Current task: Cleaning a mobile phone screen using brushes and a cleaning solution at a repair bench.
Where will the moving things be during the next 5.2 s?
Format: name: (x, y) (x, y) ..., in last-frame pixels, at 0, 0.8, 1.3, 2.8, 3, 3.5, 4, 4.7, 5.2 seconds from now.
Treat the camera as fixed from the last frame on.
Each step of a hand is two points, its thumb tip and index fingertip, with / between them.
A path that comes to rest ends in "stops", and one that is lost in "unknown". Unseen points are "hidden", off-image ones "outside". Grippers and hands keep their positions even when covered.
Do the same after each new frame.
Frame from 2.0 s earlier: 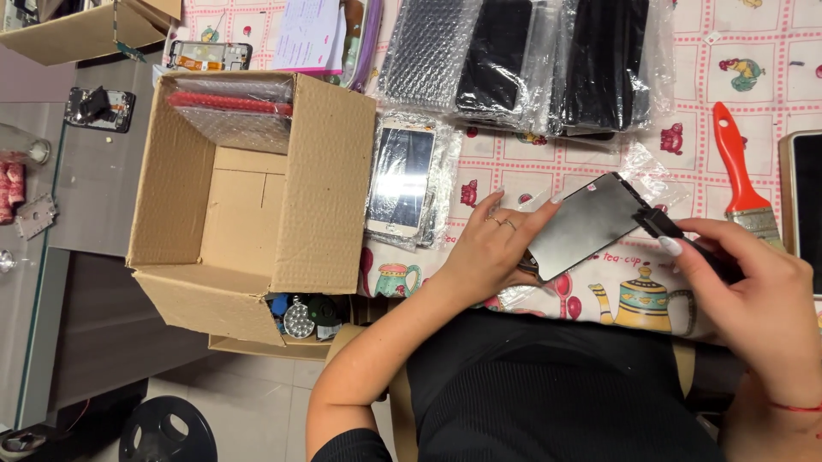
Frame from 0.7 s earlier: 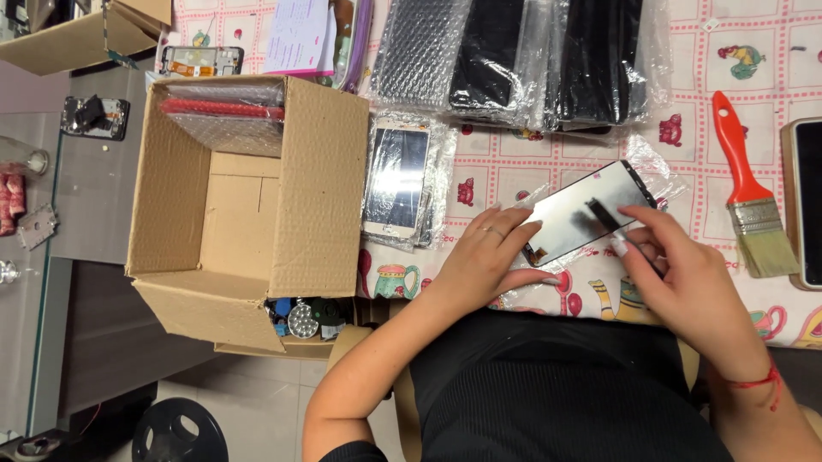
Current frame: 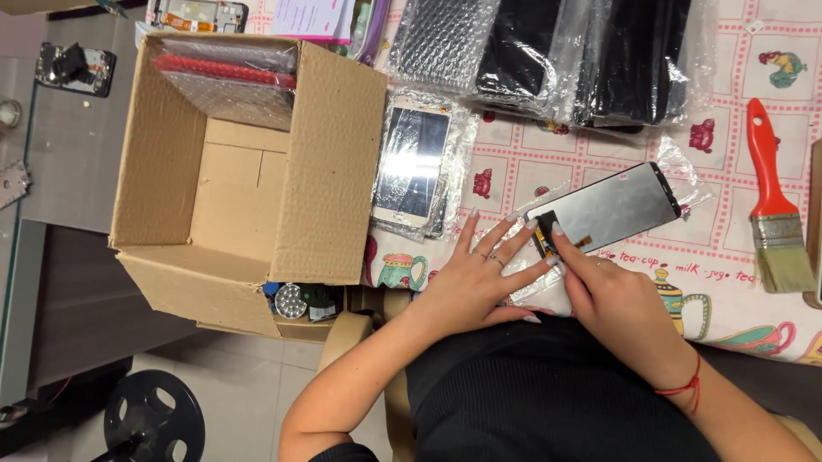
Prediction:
small black cleaning brush: (560, 246) (546, 236) (548, 240) (601, 221) (599, 243) stops
small yellow tape piece: hidden hidden hidden (539, 231) (539, 231) (542, 234) (539, 228) (521, 212) (511, 183)
left hand: (535, 319)/(552, 262) (538, 314)/(553, 268) (538, 314)/(553, 268) (539, 300)/(544, 241) (533, 249)/(533, 224) (534, 230)/(530, 228) (535, 235)/(529, 235) (512, 211)/(509, 209) (495, 161)/(496, 155)
right hand: (572, 277)/(556, 235) (565, 266)/(546, 223) (568, 271)/(547, 230) (602, 232)/(589, 201) (588, 224)/(571, 205) (593, 215)/(571, 199) (600, 214)/(578, 199) stops

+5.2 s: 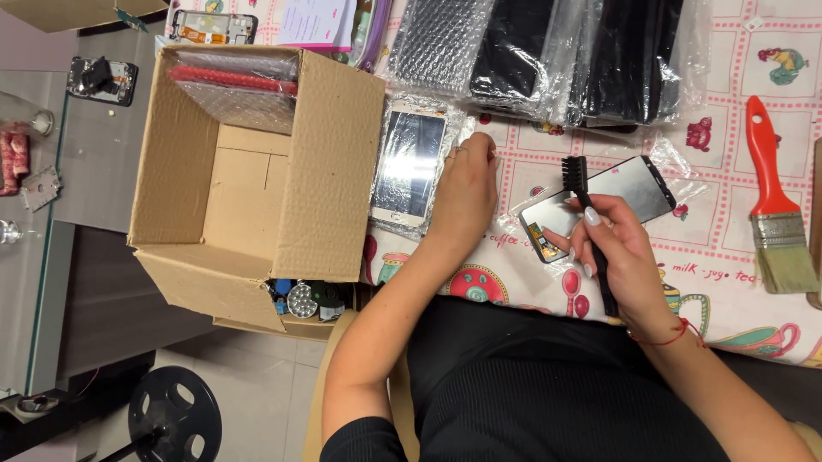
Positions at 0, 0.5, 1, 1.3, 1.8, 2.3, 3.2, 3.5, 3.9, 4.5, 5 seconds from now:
small black cleaning brush: (593, 239) (594, 238) (593, 238) (592, 238) (593, 237) (582, 243) (548, 250) (565, 269) (545, 248) (543, 243) (563, 269)
small yellow tape piece: (505, 184) (495, 157) stops
left hand: (490, 162)/(490, 156) (487, 151)/(489, 138) (511, 179)/(500, 158) (505, 182)/(498, 164) (515, 235)/(516, 216) (527, 288)/(542, 258) (523, 287)/(537, 262) (521, 287)/(533, 262) (521, 286)/(532, 262) (520, 285)/(533, 261) (527, 294)/(531, 261)
right hand: (587, 215)/(573, 198) (590, 216)/(573, 201) (587, 215)/(571, 200) (587, 217)/(571, 200) (586, 217)/(572, 201) (571, 259)/(575, 201) (568, 294)/(550, 244) (585, 314)/(575, 266) (567, 295)/(550, 249) (568, 288)/(548, 243) (592, 315)/(570, 268)

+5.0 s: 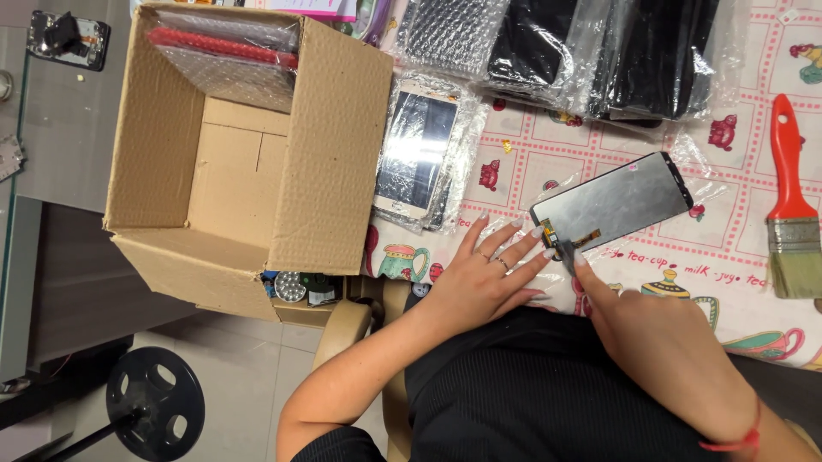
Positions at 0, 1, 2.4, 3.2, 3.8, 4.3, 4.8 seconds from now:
small black cleaning brush: (573, 266) (598, 242) (583, 249) (600, 297) (534, 235) (537, 238) (544, 242)
left hand: (537, 291)/(544, 258) (537, 295)/(545, 257) (535, 292)/(548, 246) (525, 273)/(529, 268) (532, 283)/(525, 278) (515, 311)/(519, 283) (505, 305)/(519, 279)
right hand: (601, 314)/(581, 265) (615, 284)/(607, 243) (600, 292)/(589, 248) (605, 318)/(580, 273) (554, 269)/(539, 237) (557, 283)/(543, 240) (566, 290)/(551, 249)

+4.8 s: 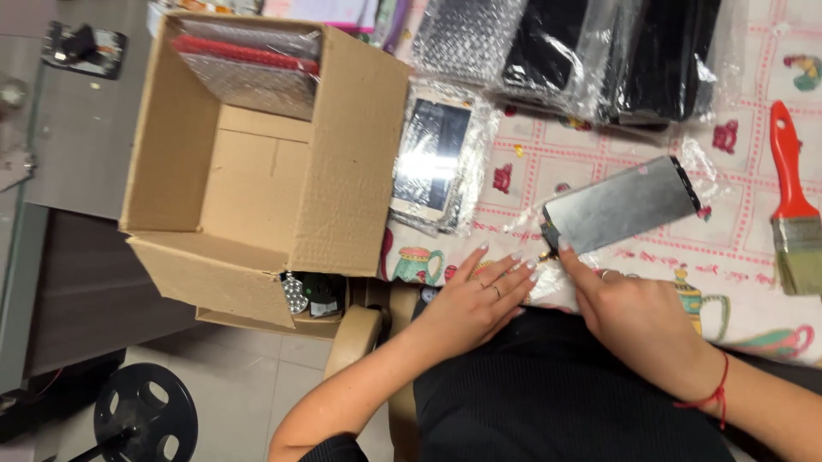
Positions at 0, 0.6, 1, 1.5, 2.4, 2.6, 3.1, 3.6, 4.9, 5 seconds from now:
small black cleaning brush: (556, 244) (567, 258) (570, 262) (565, 255) (559, 235) (649, 214) (568, 248) (760, 183) (730, 195) (730, 195)
red-handled paintbrush: (792, 200) (792, 200) (792, 200) (792, 200) (792, 200) (792, 200) (792, 200) (792, 200) (776, 181) (749, 187)
left hand: (521, 306)/(535, 280) (511, 302)/(518, 287) (513, 302)/(518, 287) (516, 299)/(519, 287) (518, 299)/(520, 285) (523, 299)/(522, 287) (551, 270)/(566, 247) (562, 303)/(563, 266) (559, 291)/(577, 277) (562, 290)/(577, 275)
right hand: (579, 291)/(564, 251) (590, 307)/(574, 264) (594, 307)/(581, 271) (588, 305)/(571, 264) (578, 281)/(564, 236) (660, 266)/(653, 214) (591, 295)/(578, 253) (753, 200)/(764, 151) (717, 169)/(728, 162) (695, 180)/(695, 195)

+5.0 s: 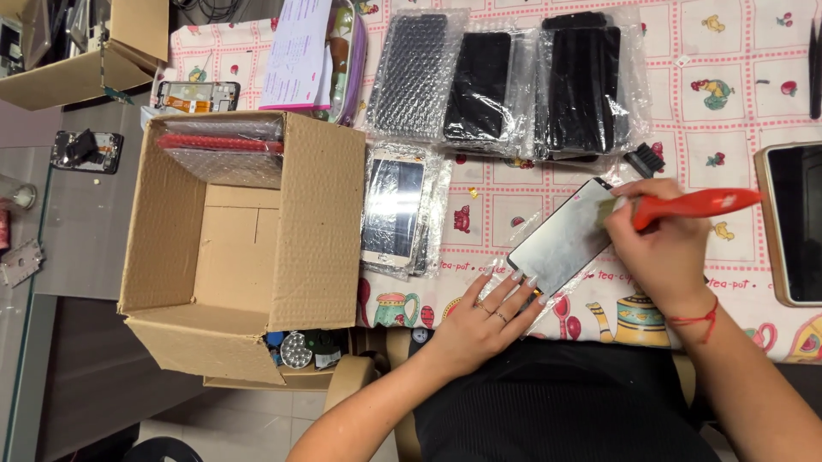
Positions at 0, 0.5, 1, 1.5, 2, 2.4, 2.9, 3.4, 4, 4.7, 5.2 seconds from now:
red-handled paintbrush: (670, 207) (589, 300) (578, 297) (576, 300) (583, 287) (625, 242) (632, 261) (632, 271) (602, 306) (602, 285) (574, 285)
right hand: (628, 204)/(630, 218) (544, 287)/(553, 292) (536, 286)/(544, 287) (536, 290)/(542, 290) (536, 275)/(543, 280) (593, 225)/(593, 225) (594, 250)/(596, 248) (602, 259)/(600, 256) (571, 291)/(570, 292) (564, 278)/(566, 278) (535, 280)/(539, 275)

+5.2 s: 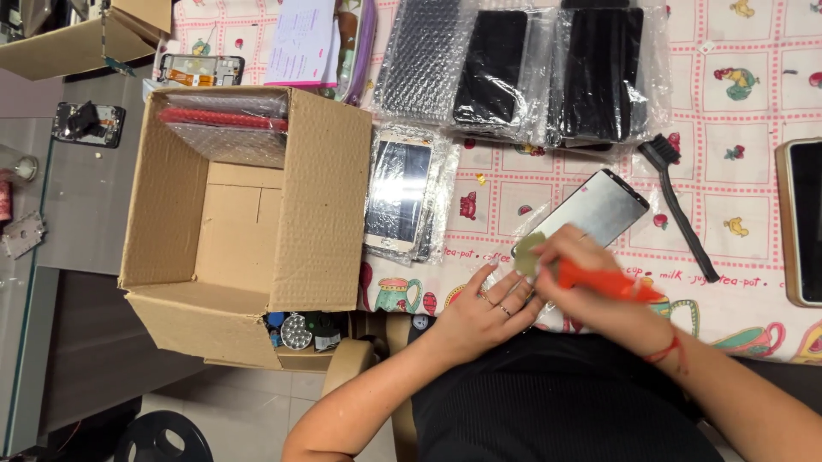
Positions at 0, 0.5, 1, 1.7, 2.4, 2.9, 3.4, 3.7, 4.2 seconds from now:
red-handled paintbrush: (581, 277) (565, 279) (586, 250) (548, 281) (612, 260) (594, 302) (594, 317) (707, 227) (687, 239)
right hand: (541, 271)/(545, 266) (526, 275)/(534, 269) (554, 241)/(544, 235) (522, 272)/(523, 267) (569, 252)/(569, 244) (562, 284)/(561, 287) (560, 301)/(566, 301) (671, 216)/(677, 215) (634, 233)/(637, 227)

